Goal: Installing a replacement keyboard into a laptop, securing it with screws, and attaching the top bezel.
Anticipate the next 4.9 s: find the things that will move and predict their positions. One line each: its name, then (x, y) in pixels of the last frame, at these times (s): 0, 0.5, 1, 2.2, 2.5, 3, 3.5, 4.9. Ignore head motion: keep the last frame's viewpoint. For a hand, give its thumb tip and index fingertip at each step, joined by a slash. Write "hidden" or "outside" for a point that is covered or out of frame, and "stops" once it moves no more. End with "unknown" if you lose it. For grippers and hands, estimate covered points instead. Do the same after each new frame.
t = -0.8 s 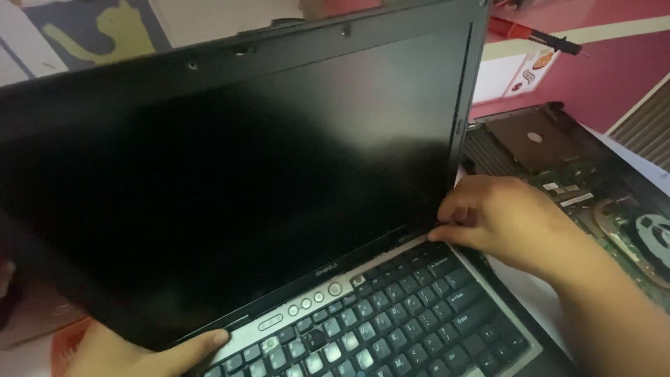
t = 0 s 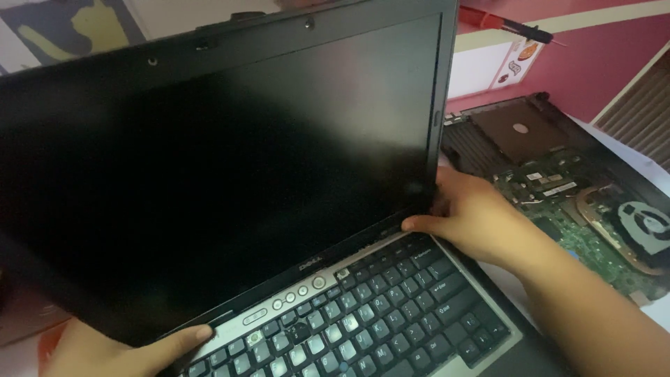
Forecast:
silver keyboard bezel strip with buttons: (312, 286) (307, 288) (324, 285) (309, 282) (311, 283) (320, 278) (323, 275) (338, 274)
left hand: (191, 282)/(197, 255) (120, 293)/(135, 267) (338, 321)/(327, 312) (358, 251)/(367, 253) (360, 251)/(368, 259) (398, 238)/(396, 240) (396, 243)/(419, 226) (429, 219)/(427, 225)
right hand: (403, 238)/(408, 221) (409, 239)/(416, 217) (417, 237)/(411, 225) (407, 228)/(426, 219) (423, 222)/(439, 188) (427, 218)/(435, 205) (438, 197)/(451, 209) (442, 194)/(434, 198)

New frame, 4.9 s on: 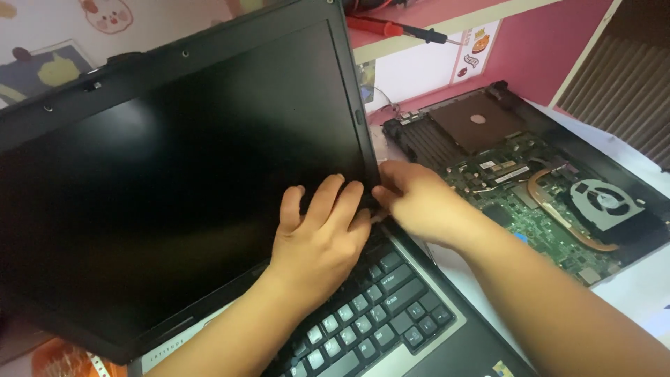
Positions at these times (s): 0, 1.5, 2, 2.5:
silver keyboard bezel strip with buttons: (277, 275) (264, 292) (263, 295) (256, 294)
left hand: (352, 216)/(354, 222) (307, 354)/(295, 297) outside/(212, 376) outside/(237, 357)
right hand: (381, 191)/(375, 195) (369, 223)/(366, 198) (368, 223)/(364, 199) (302, 329)/(272, 291)

